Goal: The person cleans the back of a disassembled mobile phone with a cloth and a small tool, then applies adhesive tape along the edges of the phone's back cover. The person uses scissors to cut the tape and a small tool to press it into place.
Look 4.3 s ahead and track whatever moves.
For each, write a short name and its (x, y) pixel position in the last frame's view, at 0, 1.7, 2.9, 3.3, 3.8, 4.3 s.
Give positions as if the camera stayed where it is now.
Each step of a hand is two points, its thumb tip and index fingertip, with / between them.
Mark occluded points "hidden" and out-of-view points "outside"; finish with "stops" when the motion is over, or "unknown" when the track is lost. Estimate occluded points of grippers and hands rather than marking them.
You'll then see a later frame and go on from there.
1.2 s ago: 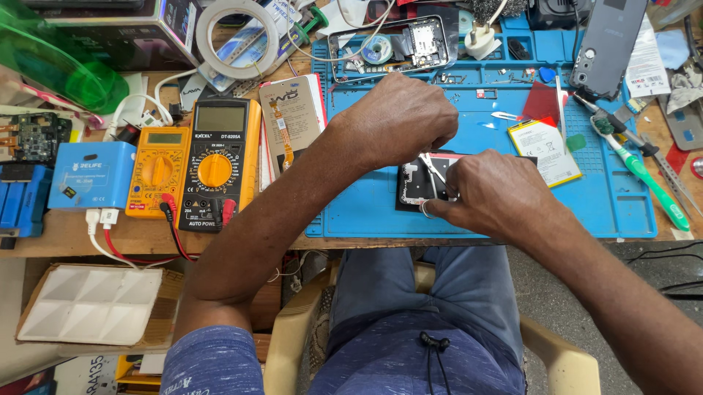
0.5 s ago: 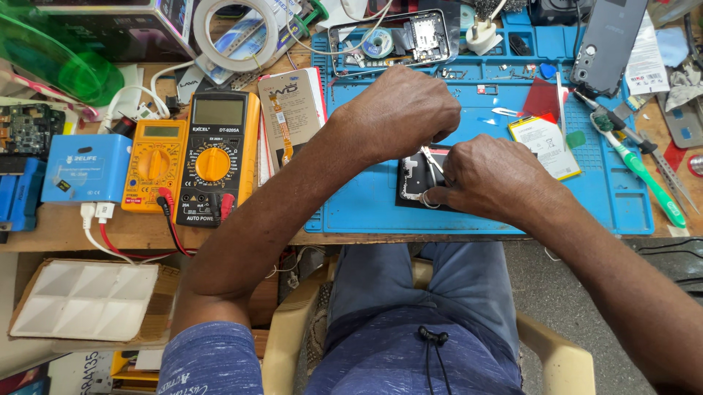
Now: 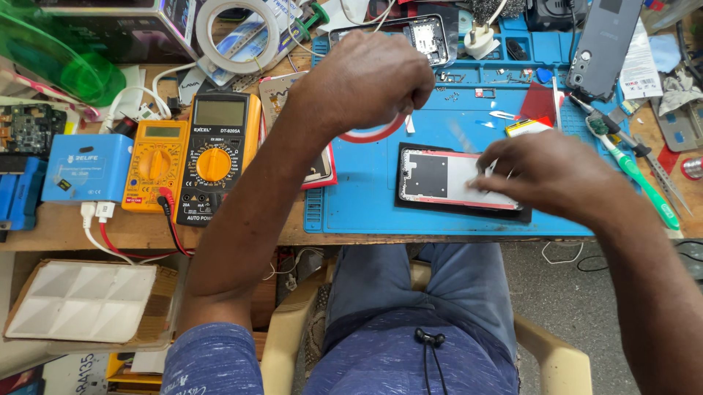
phone frame with red tape edges: (459, 180) (447, 177) (451, 182) (488, 185) (495, 177) (482, 180)
small steel scissors: (470, 151) (397, 67) stops
red tape roll: (371, 123) (302, 50) (293, 49) stops
left hand: (400, 98)/(408, 101) outside (395, 204)/(389, 123) (416, 215)/(428, 138) (469, 222)/(485, 154) (416, 235)/(445, 200)
right hand: (472, 186)/(487, 166) (450, 144)/(445, 137) (533, 172)/(500, 156) (544, 162)/(534, 144) (549, 178)/(548, 161) (551, 186)/(550, 177)

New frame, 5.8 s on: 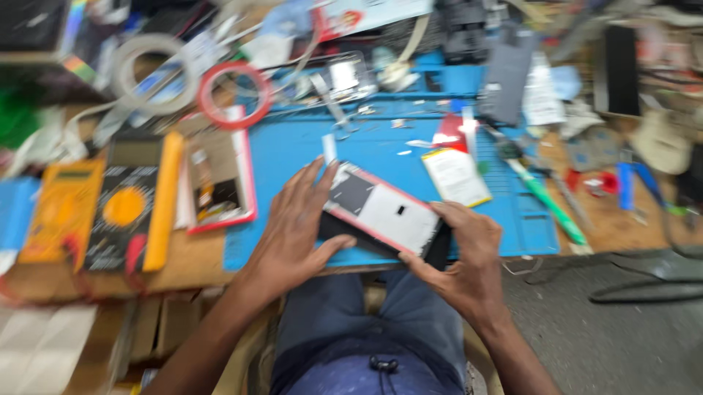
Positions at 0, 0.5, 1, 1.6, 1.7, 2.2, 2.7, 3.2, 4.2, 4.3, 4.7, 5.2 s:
phone frame with red tape edges: (382, 212) (394, 201) (396, 217) (370, 216) (370, 217) (371, 221) (389, 208) (405, 214) (401, 217) (405, 215) (398, 216) (398, 215)
white cleaning cloth: hidden hidden hidden (269, 50) (269, 54) (268, 47) (397, 147) (337, 186) (382, 188) (364, 179) (443, 200) (444, 208)
left hand: (352, 239)/(331, 159) (359, 240)/(360, 160) (362, 237)/(344, 164) (347, 219)/(336, 173) (347, 217)/(334, 173) (339, 204)/(328, 166) (348, 226)/(326, 145) (353, 241)/(334, 150) stops
right hand: (407, 255)/(437, 200) (581, 124)/(592, 102) (416, 62)/(415, 51) (274, 42)/(273, 37) (270, 29)/(270, 26) (263, 22)/(266, 18) (426, 139)/(410, 132) (338, 261)/(350, 187) (352, 269)/(381, 203) (340, 264)/(364, 194) (420, 264)/(454, 208) (431, 259)/(445, 209)

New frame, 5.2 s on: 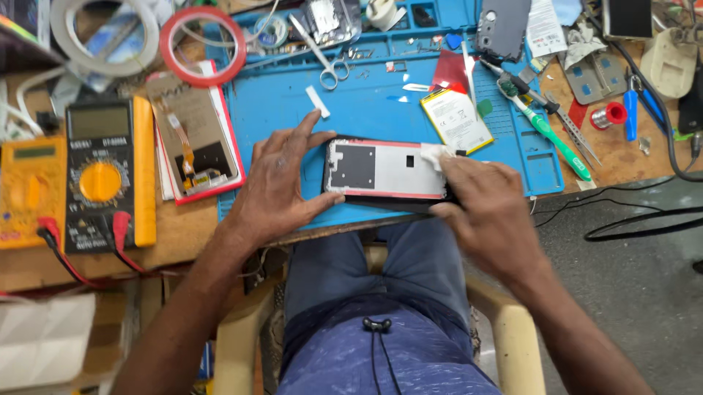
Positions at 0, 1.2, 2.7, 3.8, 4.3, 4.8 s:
phone frame with red tape edges: (387, 169) (377, 81) (360, 96) (358, 102) (355, 107) (373, 114)
white cleaning cloth: (435, 156) (433, 158) outside (402, 29) (376, 7) (342, 38)
left hand: (340, 201)/(314, 106) (292, 37)/outside (308, 45)/(375, 28) (303, 56)/(373, 37) (313, 57)/(377, 48) (324, 61)/(392, 66)
right hand: (426, 211)/(437, 156) (440, 127)/(435, 110) (341, 133)/(379, 13) (340, 174)/(373, 50) (336, 139)/(370, 11) (365, 30)/outside

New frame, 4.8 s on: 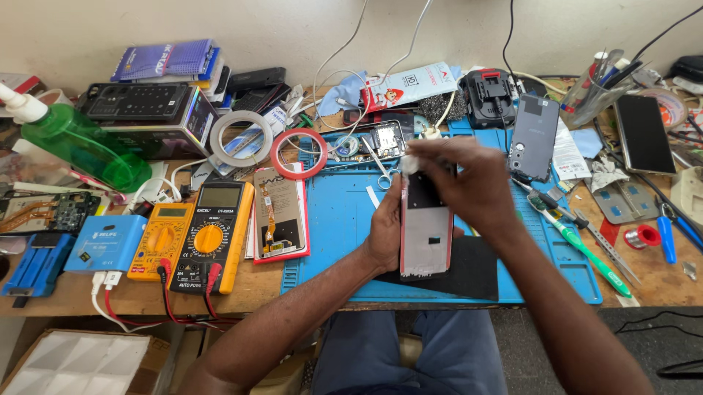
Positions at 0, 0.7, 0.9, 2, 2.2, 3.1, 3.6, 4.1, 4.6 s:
phone frame with red tape edges: (426, 217) (425, 217) (423, 216) (404, 195) (404, 192) (388, 192) (396, 247) (383, 256) (382, 256)
white cleaning cloth: (411, 165) (423, 160) (444, 157) (443, 244) (433, 249) (577, 201) stops
thin metal tool: (503, 194) (503, 194) (503, 194) (503, 194) (503, 194) (503, 194) (507, 202) (548, 184) (544, 213)
red plastic film: (484, 190) (484, 190) (484, 190) (484, 190) (484, 190) (484, 190) (484, 190) (540, 175) (532, 214)
left hand: (395, 177)/(445, 187) (396, 172)/(447, 184) (393, 171)/(441, 179) (365, 163)/(413, 166) (365, 163)/(412, 163) (354, 192)/(372, 164) (387, 270)/(369, 207) (386, 290)/(360, 223) (386, 293)/(360, 226)
right hand: (428, 163)/(421, 142) (429, 159)/(423, 134) (453, 162)/(452, 138) (449, 247)/(445, 231) (435, 254)/(430, 241) (621, 236)/(615, 210) (518, 227)/(527, 224) (527, 206)/(534, 197) (567, 236)/(576, 198)

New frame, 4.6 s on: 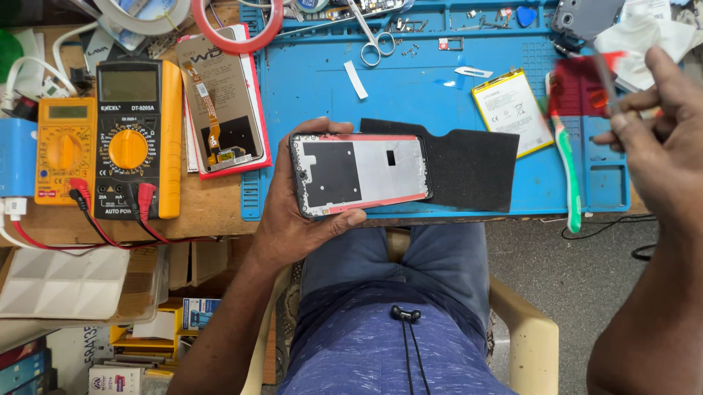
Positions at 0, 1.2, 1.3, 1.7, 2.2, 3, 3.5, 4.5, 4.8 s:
thin metal tool: (607, 86) (583, 162) (549, 169) (494, 200) (485, 204) (465, 182) (455, 182) (457, 173) (453, 163)
red plastic film: (582, 86) (561, 156) stops
left hand: (367, 221)/(324, 128) (370, 225)/(324, 136) (368, 226)/(326, 136) (373, 227)/(328, 141) (375, 229)/(329, 141) (374, 226)/(331, 139) (371, 225)/(329, 140) (369, 225)/(329, 134) (366, 224)/(326, 134)
right hand: (618, 114)/(654, 52) (564, 152)/(548, 155) (532, 168)/(517, 169) (474, 198)/(489, 190) (467, 204)/(481, 197) (454, 184)/(469, 181) (449, 179)/(463, 176) (445, 157)/(458, 152) (441, 150)/(454, 146)

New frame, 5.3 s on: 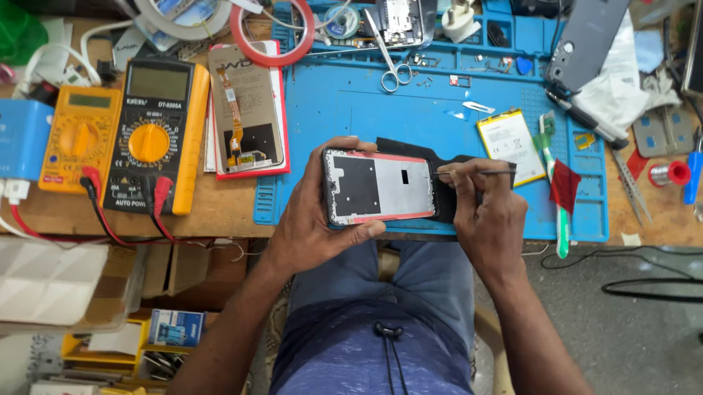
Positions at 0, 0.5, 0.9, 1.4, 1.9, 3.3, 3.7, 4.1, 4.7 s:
phone frame with red tape edges: (379, 188) (379, 184) (378, 184) (379, 183) (388, 198) (386, 194) (387, 193) (384, 194) (377, 171)
thin metal tool: (475, 172) (469, 164) (469, 160) (476, 171) (491, 195) (496, 195) (489, 208) (478, 191) (638, 128)
left hand: (385, 226)/(356, 138) (382, 223)/(353, 136) (379, 222)/(351, 138) (385, 226)/(352, 140) (395, 247)/(367, 164) (392, 242)/(362, 157) (393, 242)/(363, 157) (392, 242)/(360, 158) (385, 214)/(352, 123)
right hand: (456, 159)/(469, 156) (454, 159)/(464, 156) (451, 158)/(460, 153) (455, 173)/(465, 169) (464, 198)/(476, 193) (471, 198)/(483, 193) (463, 205)/(477, 203) (457, 197)/(472, 190) (615, 128)/(630, 120)

